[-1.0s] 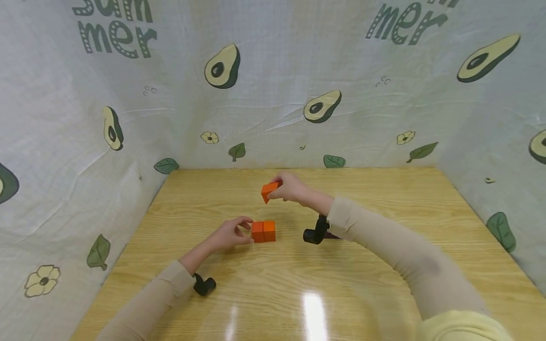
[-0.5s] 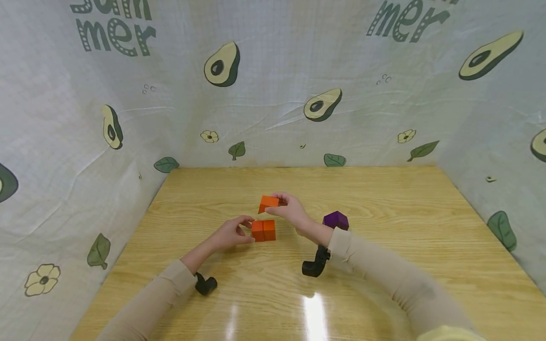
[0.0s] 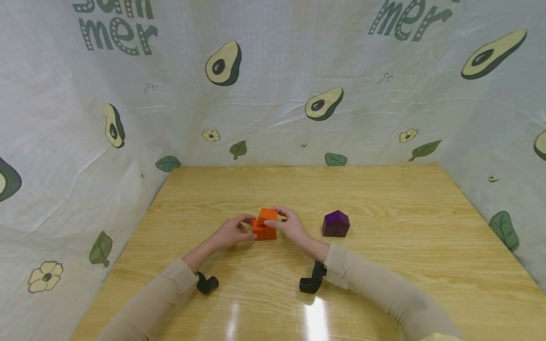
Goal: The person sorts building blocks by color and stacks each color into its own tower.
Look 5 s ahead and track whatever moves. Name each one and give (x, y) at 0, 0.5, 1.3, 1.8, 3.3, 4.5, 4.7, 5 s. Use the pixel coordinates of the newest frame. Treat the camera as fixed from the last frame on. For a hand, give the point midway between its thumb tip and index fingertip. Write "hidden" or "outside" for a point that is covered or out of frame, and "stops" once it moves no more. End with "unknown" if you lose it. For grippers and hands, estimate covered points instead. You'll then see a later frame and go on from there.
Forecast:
right hand: (267, 216) (266, 220) (268, 223) (268, 223) (273, 226) (274, 231) stops

